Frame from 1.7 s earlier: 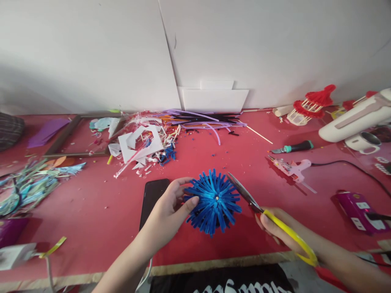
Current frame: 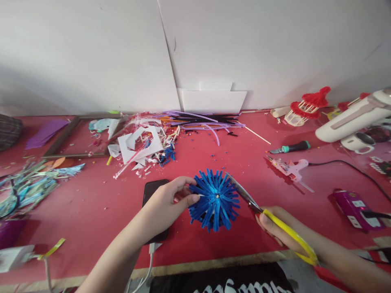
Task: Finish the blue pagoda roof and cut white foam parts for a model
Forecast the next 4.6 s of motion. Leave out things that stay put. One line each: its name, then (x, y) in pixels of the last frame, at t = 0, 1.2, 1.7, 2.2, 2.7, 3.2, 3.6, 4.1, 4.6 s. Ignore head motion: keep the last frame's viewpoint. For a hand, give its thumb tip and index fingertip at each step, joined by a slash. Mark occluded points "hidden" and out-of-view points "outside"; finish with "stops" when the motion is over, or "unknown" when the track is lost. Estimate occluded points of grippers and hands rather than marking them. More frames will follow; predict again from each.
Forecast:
left hand: (198, 195)/(196, 187) (196, 182)/(198, 176) (199, 196)/(196, 188) unknown
right hand: (257, 214)/(272, 229) (256, 214)/(273, 232) (252, 213)/(269, 227) (255, 212)/(269, 232) (253, 211)/(271, 223) (258, 208)/(270, 229) (254, 211)/(271, 229) (258, 214)/(271, 228) (266, 223)/(275, 239)

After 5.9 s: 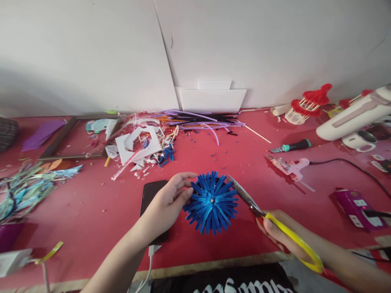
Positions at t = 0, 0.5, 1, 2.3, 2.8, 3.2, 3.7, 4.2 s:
blue-roofed model pagoda: (211, 203) (210, 201) (207, 191) (217, 188) (275, 161) (287, 155) (299, 158) (288, 155)
scissors with yellow and red handles: hidden (268, 217) (274, 206) (275, 210) stops
left hand: (193, 187)/(195, 178) (193, 186)/(195, 177) (182, 187)/(184, 178) (195, 181)/(193, 180) (222, 247)/(222, 210) (245, 194)/(247, 178) (238, 150)/(237, 141) (201, 162)/(202, 151)

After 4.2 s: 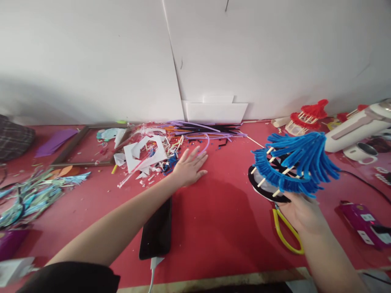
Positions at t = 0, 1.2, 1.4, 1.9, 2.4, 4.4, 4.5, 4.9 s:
blue-roofed model pagoda: (291, 166) (290, 166) (292, 166) (286, 164) (282, 164) (271, 111) stops
left hand: (205, 171)/(206, 160) (223, 151)/(220, 143) (219, 152)/(214, 143) (229, 151)/(227, 142) (230, 152)/(227, 144) (218, 158)/(218, 149) stops
right hand: (278, 184)/(279, 166) (276, 185)/(278, 166) (279, 183)/(279, 165) (276, 183)/(276, 165) (273, 182)/(271, 166) (237, 132)/(239, 130) (218, 142)/(220, 138) unknown

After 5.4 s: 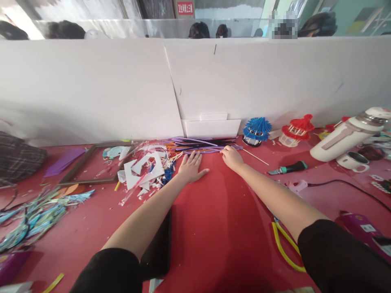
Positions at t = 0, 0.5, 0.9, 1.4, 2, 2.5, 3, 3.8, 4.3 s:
long white foam board: (213, 128) (213, 128) (210, 130) (208, 144) (199, 203) (204, 212) (208, 202) stops
teal and black utility knife: (290, 168) (290, 168) (290, 168) (290, 168) (290, 168) (281, 169) (279, 173) (261, 202) (235, 207)
left hand: (204, 168)/(203, 160) (185, 164)/(182, 156) (177, 163)/(175, 155) (166, 165)/(165, 158) (173, 203)/(163, 193) (174, 206)/(163, 188) (175, 194)/(166, 179) (182, 214)/(176, 198) (183, 220)/(179, 206)

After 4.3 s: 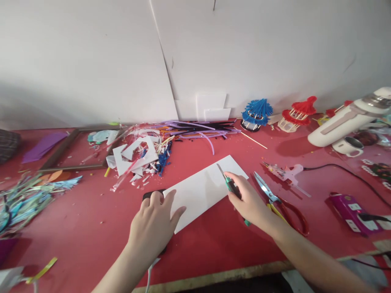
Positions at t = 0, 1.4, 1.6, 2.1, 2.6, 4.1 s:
teal and black utility knife: (233, 190) (212, 187) (211, 188) (211, 188) (208, 187) (212, 197)
left hand: (178, 205)/(173, 192) (211, 206)/(202, 177) stops
right hand: (231, 193)/(224, 176) (216, 196)/(206, 178) (215, 196)/(205, 178) (214, 194)/(204, 176) (213, 193)/(204, 176) (216, 203)/(207, 184)

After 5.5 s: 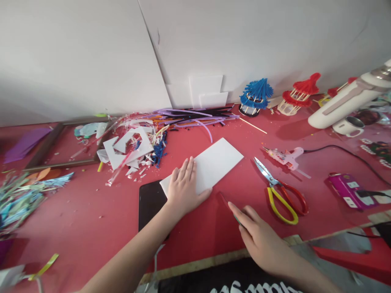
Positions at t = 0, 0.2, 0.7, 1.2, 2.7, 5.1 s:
long white foam board: (203, 172) (203, 172) (194, 172) (198, 179) (198, 165) (200, 179)
teal and black utility knife: (235, 216) (256, 206) (273, 130) (284, 131) (284, 131) (246, 227)
left hand: (208, 189)/(197, 162) (211, 191)/(196, 162) (201, 193)/(189, 158) (207, 203)/(205, 159) (176, 164)/(209, 179) (189, 158)/(202, 157)
right hand: (244, 226)/(227, 203) (255, 203)/(245, 183) (270, 131)/(271, 125) (217, 165)/(209, 150) (248, 131)/(246, 121) (266, 231)/(237, 217)

